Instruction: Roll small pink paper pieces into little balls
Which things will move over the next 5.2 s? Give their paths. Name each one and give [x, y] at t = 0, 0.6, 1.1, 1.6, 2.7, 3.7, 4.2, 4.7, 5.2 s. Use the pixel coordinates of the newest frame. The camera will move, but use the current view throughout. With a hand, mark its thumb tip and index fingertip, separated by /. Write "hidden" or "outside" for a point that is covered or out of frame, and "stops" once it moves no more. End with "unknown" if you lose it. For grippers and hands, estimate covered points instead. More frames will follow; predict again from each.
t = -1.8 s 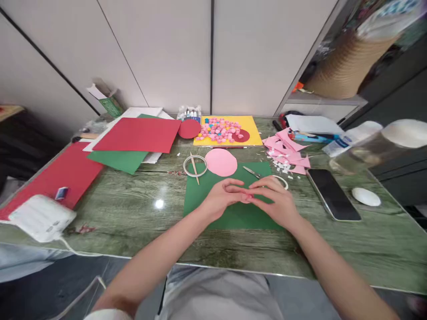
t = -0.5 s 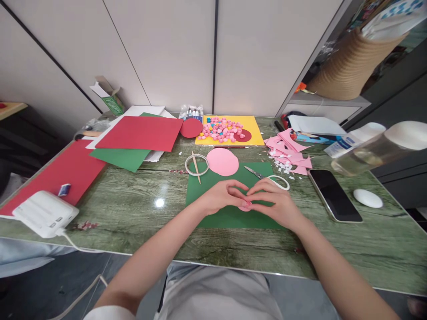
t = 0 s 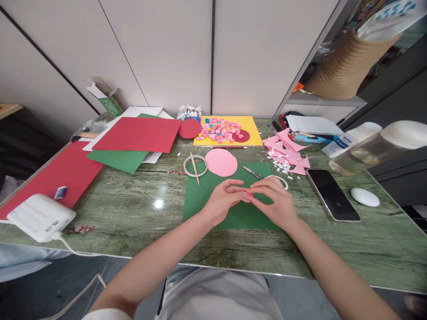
small folded pink paper piece: [247, 196] [243, 207] [246, 196] [243, 208] [246, 203] [247, 197] [244, 209] [247, 197] [245, 210]
left hand: [251, 194]/[243, 185] [248, 207]/[247, 192] [252, 196]/[243, 185] [247, 213]/[247, 196] [250, 203]/[246, 189] [252, 197]/[245, 186] [248, 211]/[248, 196] [252, 196]/[244, 187] [249, 212]/[249, 198]
right hand: [249, 195]/[248, 193] [248, 206]/[243, 202] [250, 196]/[247, 192] [246, 208]/[241, 204] [246, 202]/[244, 199] [249, 198]/[246, 195] [248, 210]/[243, 206] [250, 198]/[248, 194] [248, 212]/[245, 208]

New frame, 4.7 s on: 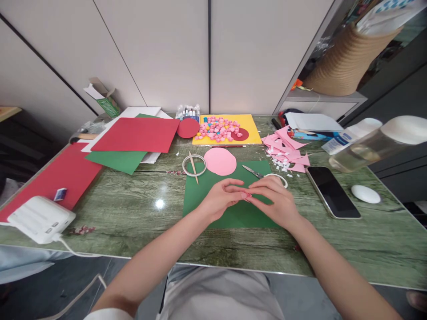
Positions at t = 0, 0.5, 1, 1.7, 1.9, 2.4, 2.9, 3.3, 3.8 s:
small folded pink paper piece: [246, 196] [243, 209] [247, 197] [248, 197] [249, 195] [252, 194] [249, 192] [247, 188] [245, 188]
left hand: [250, 195]/[243, 186] [248, 211]/[247, 197] [250, 197]/[244, 185] [248, 196]/[245, 181] [248, 196]/[245, 181] [250, 198]/[246, 185] [246, 192]/[242, 182] [245, 188]/[239, 182] [245, 189]/[239, 183]
right hand: [249, 197]/[246, 193] [247, 211]/[243, 207] [249, 197]/[247, 194] [249, 197]/[252, 192] [251, 196]/[255, 192] [255, 189]/[258, 188] [254, 190]/[252, 190] [255, 190]/[249, 189] [252, 192]/[246, 190]

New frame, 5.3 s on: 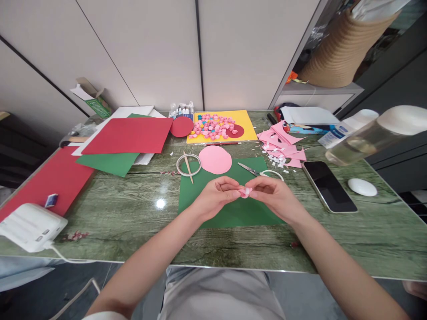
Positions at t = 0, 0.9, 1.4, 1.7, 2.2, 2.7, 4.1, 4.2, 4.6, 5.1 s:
left hand: [242, 195]/[237, 187] [245, 198]/[239, 190] [239, 193]/[234, 185] [241, 196]/[237, 188] [241, 202]/[238, 192] [241, 200]/[237, 191] [241, 191]/[241, 188] [241, 193]/[244, 189] [244, 196]/[248, 189] [244, 196]/[243, 187]
right hand: [248, 193]/[247, 188] [248, 196]/[248, 192] [247, 193]/[245, 191] [248, 195]/[246, 196] [247, 196]/[248, 202] [248, 194]/[249, 200] [268, 174]/[268, 166] [252, 189]/[253, 183] [249, 191]/[250, 187] [250, 190]/[252, 190]

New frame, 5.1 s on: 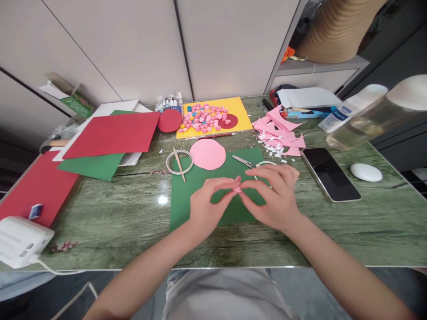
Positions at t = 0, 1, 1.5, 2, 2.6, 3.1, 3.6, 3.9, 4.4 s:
right hand: [243, 188]/[246, 188] [244, 191]/[245, 190] [244, 191]/[248, 191] [242, 190]/[246, 190] [245, 190]/[248, 191] [245, 190]/[251, 193] [244, 192]/[251, 195] stops

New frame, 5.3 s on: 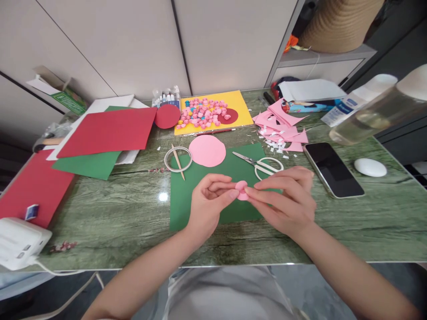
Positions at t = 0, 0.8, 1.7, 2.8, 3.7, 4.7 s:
left hand: [239, 192]/[229, 182] [236, 192]/[227, 185] [236, 193]/[231, 184] [235, 188]/[228, 188] [237, 189]/[230, 190] [228, 191]/[242, 193]

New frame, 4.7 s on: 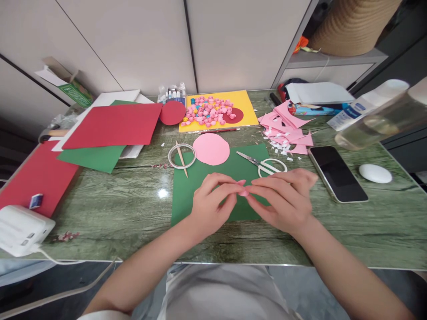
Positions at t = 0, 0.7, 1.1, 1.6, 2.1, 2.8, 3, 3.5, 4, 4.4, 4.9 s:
left hand: [233, 189]/[247, 192] [239, 197]/[250, 189] [243, 201]/[252, 196] [240, 193]/[246, 188] [242, 194]/[249, 187] [248, 204]/[255, 190] [243, 192]/[251, 193] [244, 196]/[248, 195] [242, 196]/[247, 197] [242, 195]/[246, 196] [241, 195]/[240, 198]
right hand: [246, 190]/[251, 190] [250, 190]/[253, 190] [254, 193]/[257, 197] [249, 189]/[252, 189] [251, 190]/[255, 193] [254, 193]/[257, 194] [252, 192]/[255, 194] [252, 194]/[254, 196] [252, 193]/[253, 195] stops

